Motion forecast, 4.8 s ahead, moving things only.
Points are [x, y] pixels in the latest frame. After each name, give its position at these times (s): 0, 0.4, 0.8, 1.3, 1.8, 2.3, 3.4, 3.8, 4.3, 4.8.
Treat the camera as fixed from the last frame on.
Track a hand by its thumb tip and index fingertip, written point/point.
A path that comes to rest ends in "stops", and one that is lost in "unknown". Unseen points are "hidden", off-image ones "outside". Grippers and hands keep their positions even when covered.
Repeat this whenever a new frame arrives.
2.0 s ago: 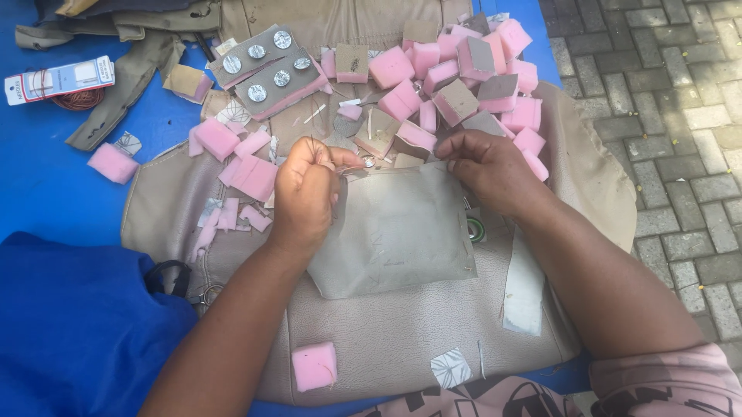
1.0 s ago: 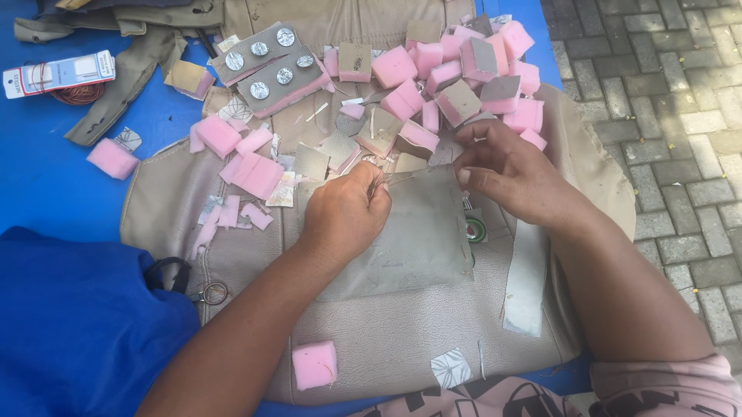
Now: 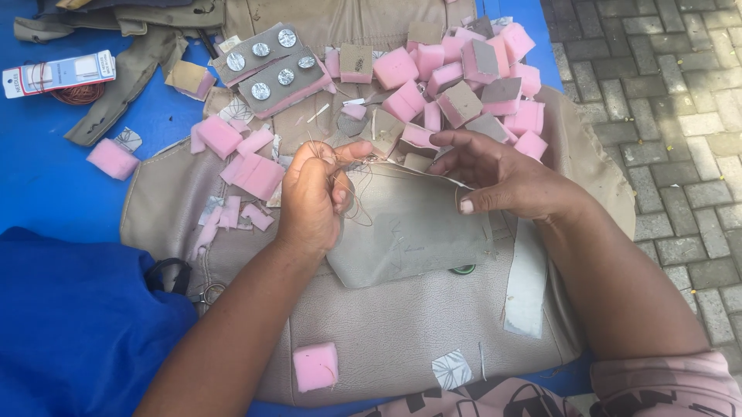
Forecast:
grey-beige leather piece: [408, 226] [408, 218] [412, 217] [417, 215] [430, 214] [419, 217] [418, 216] [415, 205] [408, 242] [408, 242]
sewing needle with thread: [342, 162] [333, 172] [271, 142] [403, 214] [380, 179] [426, 202] [441, 192] [416, 237] [412, 191] [408, 181]
left hand: [333, 163]/[330, 161] [335, 159]/[330, 156] [265, 138]/[259, 136] [400, 219]/[403, 186] [371, 182]/[395, 168] [409, 194]/[439, 206] [389, 181]/[384, 152] [378, 174]/[390, 170] [392, 193]/[392, 200] [384, 184]/[387, 191]
right hand: [463, 210]/[438, 137] [446, 160]/[440, 153] [452, 155]/[448, 150] [468, 142]/[460, 143] [480, 132]/[486, 107] [436, 203]/[432, 188] [457, 195]/[431, 184] [421, 240]/[425, 230] [436, 189]/[424, 186] [442, 178]/[430, 178]

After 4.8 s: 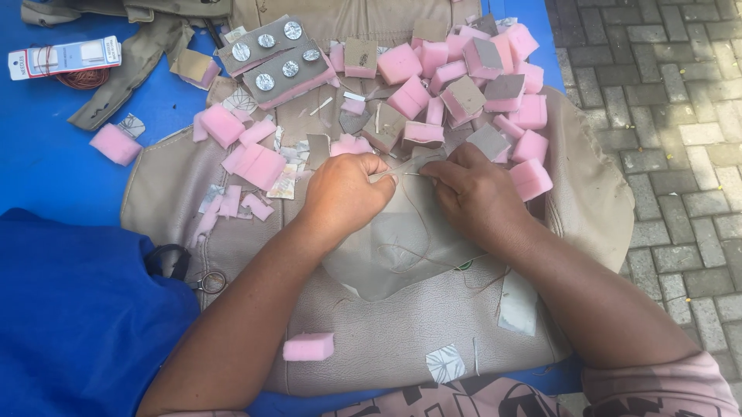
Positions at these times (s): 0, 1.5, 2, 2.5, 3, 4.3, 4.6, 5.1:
grey-beige leather piece: [406, 234] [411, 236] [411, 232] [416, 230] [424, 232] [420, 228] stops
sewing needle with thread: [408, 174] [410, 176] [411, 175] [412, 177] [401, 179] [364, 156] [319, 125] [402, 162]
left hand: [384, 176]/[387, 183] [396, 180]/[409, 187] [398, 177]/[410, 183] [404, 178]/[416, 178] [414, 180]/[418, 174] [359, 139]/[367, 146] [322, 125]/[334, 107] [393, 173]/[402, 158]
right hand: [442, 172]/[430, 171] [430, 171]/[419, 171] [430, 169]/[417, 170] [424, 182]/[421, 174] [428, 189]/[430, 178] [451, 160]/[442, 141] [464, 159]/[456, 140] [452, 160]/[447, 142]

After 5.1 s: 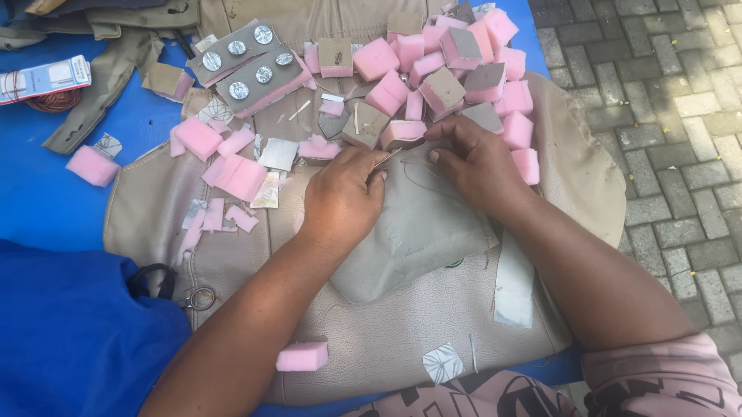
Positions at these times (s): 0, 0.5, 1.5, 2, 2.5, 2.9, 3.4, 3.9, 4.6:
sewing needle with thread: [386, 160] [300, 121] [385, 168] [376, 161] [326, 149] [374, 164] [309, 143] [362, 150] [385, 176]
left hand: [378, 171]/[385, 155] [314, 153]/[316, 152] [389, 181]/[397, 168] [369, 172]/[374, 165] [331, 146]/[331, 144] [368, 175]/[371, 168] [311, 144]/[312, 143] [357, 158]/[361, 132] [392, 192]/[379, 146]
right hand: [437, 154]/[430, 136] [445, 156]/[436, 138] [472, 131]/[468, 136] [437, 163]/[429, 159] [449, 166]/[446, 144] [434, 173]/[422, 150] [439, 172]/[429, 153] [438, 165]/[432, 154] [443, 142]/[439, 117]

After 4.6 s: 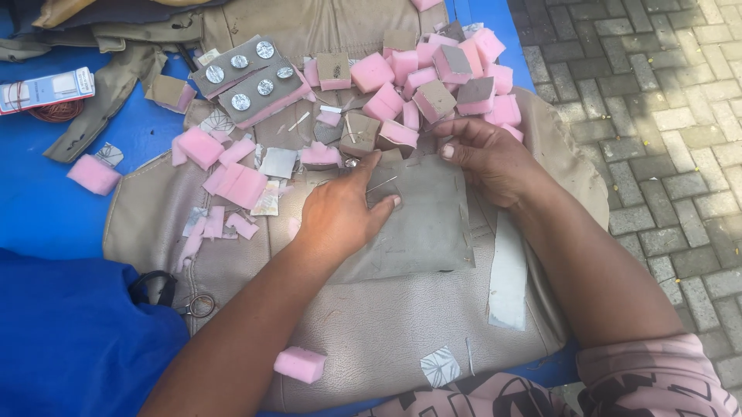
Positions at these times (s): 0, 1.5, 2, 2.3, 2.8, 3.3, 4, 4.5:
grey-beige leather piece: [400, 220] [413, 237] [406, 218] [406, 218] [399, 212] [399, 221] stops
sewing needle with thread: [381, 184] [407, 185] [519, 215] [431, 191] [402, 193] [392, 175] stops
left hand: [388, 200]/[375, 156] [389, 192]/[383, 160] [367, 169]/[373, 158] [365, 194]/[359, 165] [363, 167]/[366, 159] [368, 182]/[378, 182] [376, 187]/[378, 188] [373, 187]/[375, 187]
right hand: [437, 152]/[432, 128] [405, 190]/[400, 170] [526, 189]/[511, 187] [436, 186]/[424, 184] [413, 194]/[402, 198] [425, 168]/[409, 170] [429, 163]/[414, 166] [426, 168]/[411, 168]

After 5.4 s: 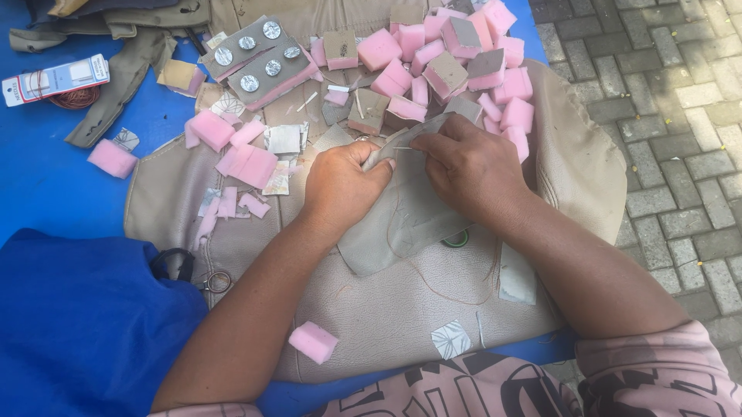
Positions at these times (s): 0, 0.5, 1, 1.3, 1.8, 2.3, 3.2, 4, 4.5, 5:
grey-beige leather piece: [406, 206] [411, 210] [412, 203] [412, 203] [408, 204] [412, 206] [403, 203] [412, 200] [396, 191] [404, 191]
sewing needle with thread: [401, 147] [390, 161] [402, 147] [402, 149] [394, 146] [389, 148] [378, 141] [384, 145] [285, 89] hidden
left hand: [383, 164]/[384, 164] [393, 163]/[391, 172] [379, 155]/[392, 159] [386, 159]/[397, 161] [381, 151]/[388, 153] [399, 154]/[400, 160] [354, 127]/[363, 138] [381, 160]/[384, 126] [300, 109]/[309, 102] [410, 162]/[397, 159]
right hand: [432, 143]/[419, 143] [414, 146]/[402, 152] [427, 136]/[410, 140] [417, 143]/[406, 146] [420, 148]/[411, 140] [413, 154]/[420, 143] [426, 144]/[419, 147] [429, 139]/[418, 134] [446, 144]/[435, 138] [442, 141]/[430, 134]

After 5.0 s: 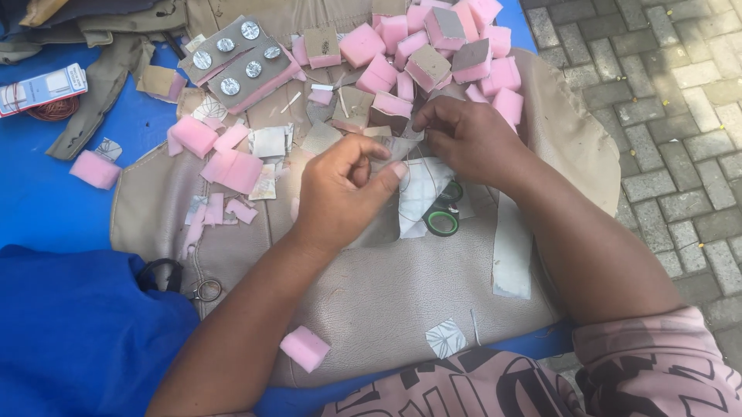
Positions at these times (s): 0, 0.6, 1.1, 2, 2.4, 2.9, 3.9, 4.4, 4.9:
grey-beige leather piece: [394, 191] [400, 171] [393, 149] [383, 131] [380, 121] [353, 107] [370, 191] [379, 195] [380, 193]
sewing needle with thread: hidden hidden hidden hidden hidden hidden [312, 141] [346, 139] hidden
green and black scissors: [443, 208] [443, 208] [443, 208] [376, 216] [378, 217] [393, 147] [392, 119] [392, 120] [397, 124]
left hand: [398, 163]/[385, 160] [385, 179]/[373, 184] [368, 166]/[372, 158] [353, 153]/[347, 151] [351, 148]/[342, 142] [323, 139]/[326, 127] [336, 148]/[335, 146] [349, 150]/[349, 129] [258, 106]/[259, 112]
right hand: [432, 138]/[419, 131] [443, 99]/[425, 99] [399, 162]/[393, 153] [374, 194]/[369, 197] [384, 219]/[358, 178] [398, 152]/[407, 110] [418, 141]/[411, 132] [414, 138]/[405, 135] [423, 140]/[412, 139]

